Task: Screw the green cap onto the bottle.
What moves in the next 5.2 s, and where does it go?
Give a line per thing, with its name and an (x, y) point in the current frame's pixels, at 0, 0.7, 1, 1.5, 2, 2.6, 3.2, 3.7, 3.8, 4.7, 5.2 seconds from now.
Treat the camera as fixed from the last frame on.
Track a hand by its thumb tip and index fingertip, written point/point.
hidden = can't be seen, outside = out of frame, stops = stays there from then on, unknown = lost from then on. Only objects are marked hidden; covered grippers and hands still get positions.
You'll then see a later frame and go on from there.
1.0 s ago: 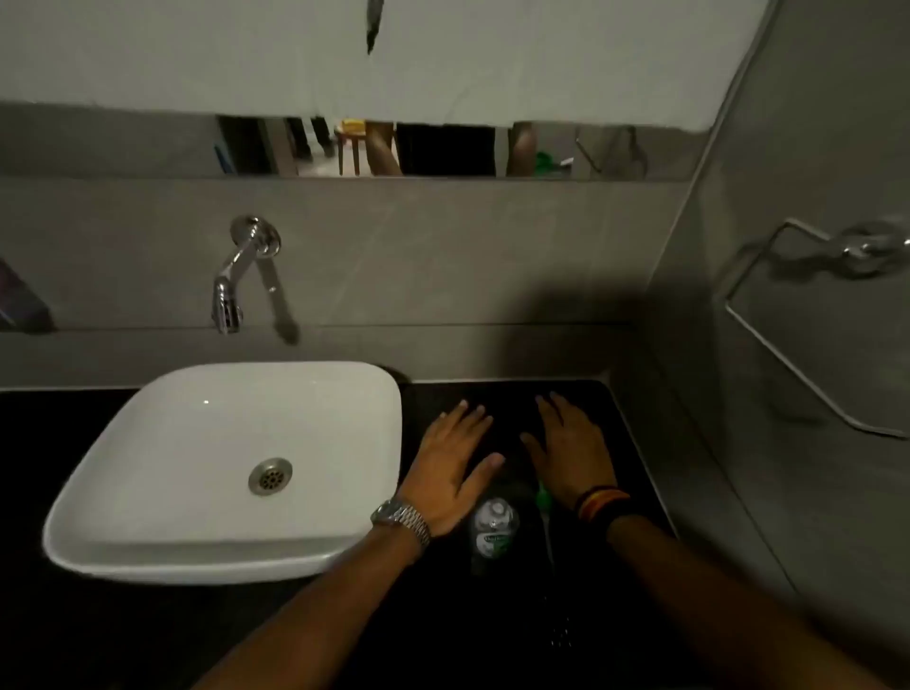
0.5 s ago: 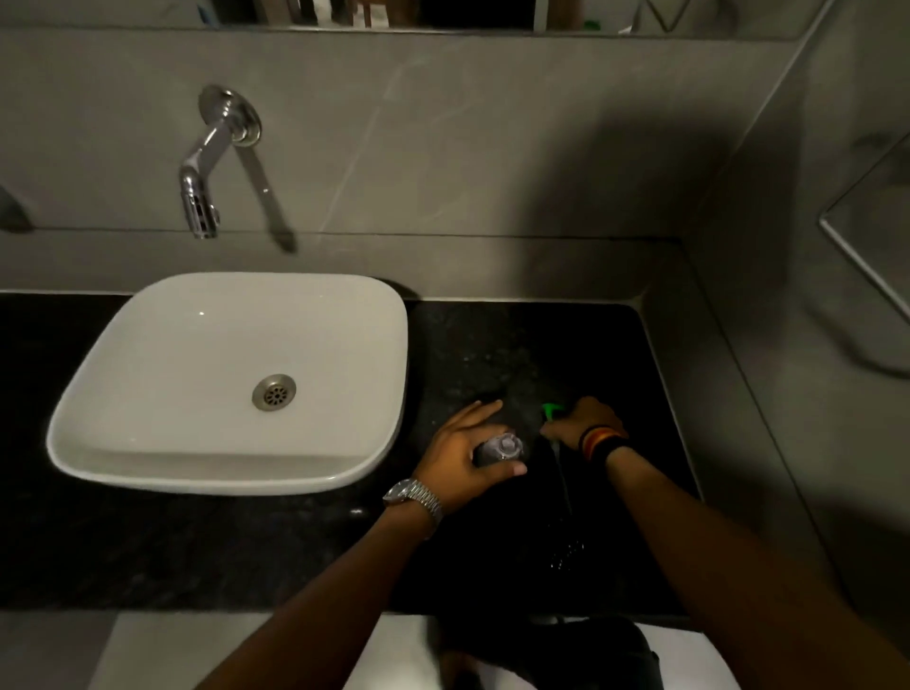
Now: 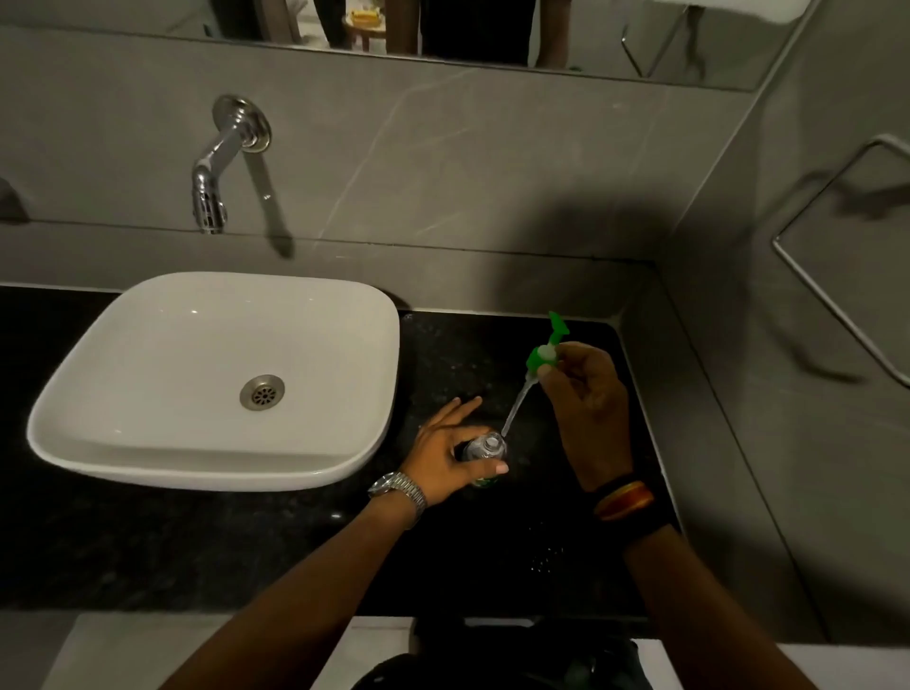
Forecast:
green pump cap with tube: (543, 356) (493, 434) (491, 429) (491, 432) (491, 437) (491, 431) (496, 435) stops
right hand: (543, 364)/(551, 351) (494, 461)/(505, 432) (486, 448)/(497, 429) (487, 450)/(491, 428) (482, 450)/(500, 434) (479, 448)/(498, 427) (483, 452)/(493, 436) (470, 452)/(495, 418) (475, 457)/(485, 419) (506, 443)/(501, 417) (487, 443)/(493, 426)

